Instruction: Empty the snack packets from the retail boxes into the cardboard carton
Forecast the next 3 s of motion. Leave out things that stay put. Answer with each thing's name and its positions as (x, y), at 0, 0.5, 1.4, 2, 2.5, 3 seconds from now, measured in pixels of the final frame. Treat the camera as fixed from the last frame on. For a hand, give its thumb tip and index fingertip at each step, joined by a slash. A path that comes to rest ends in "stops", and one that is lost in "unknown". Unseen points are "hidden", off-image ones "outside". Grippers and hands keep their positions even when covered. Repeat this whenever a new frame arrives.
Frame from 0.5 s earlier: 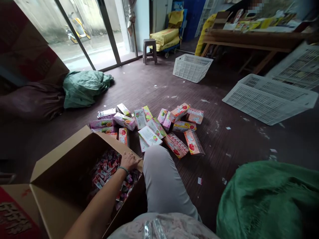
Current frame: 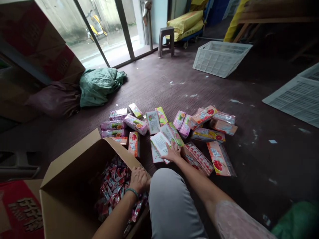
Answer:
green and white guava snack box: (161, 145) (166, 144) outside outside outside outside
left hand: (150, 178)/(147, 180) (154, 179)/(151, 179) outside/(54, 225) outside/(60, 224) outside/(57, 222) outside/(66, 209)
right hand: (162, 158)/(167, 143) (163, 141)/(159, 141) unknown

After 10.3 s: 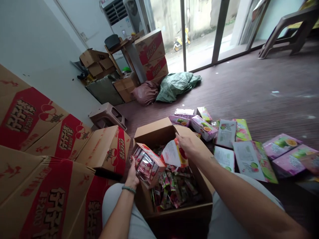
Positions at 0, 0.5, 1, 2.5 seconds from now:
orange pomegranate snack box: (149, 165) (150, 156) (159, 142) hidden
left hand: (137, 155)/(142, 155) (133, 153)/(142, 148) (133, 148)/(148, 145) (212, 177)/(208, 164)

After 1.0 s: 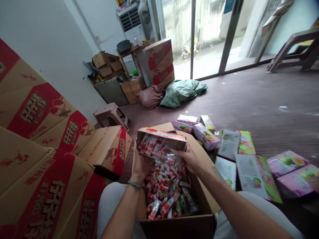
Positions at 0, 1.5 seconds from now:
left hand: (135, 149)/(150, 148) (212, 187)/(209, 173)

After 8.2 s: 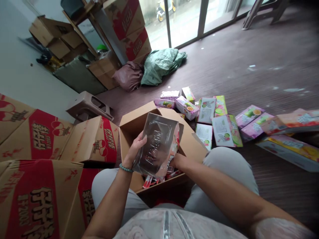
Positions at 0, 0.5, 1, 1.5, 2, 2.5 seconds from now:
orange pomegranate snack box: (159, 146) (193, 128) (248, 100) outside stops
green and white guava snack box: (227, 131) (227, 131) (227, 131) (227, 131) (226, 130) (220, 113)

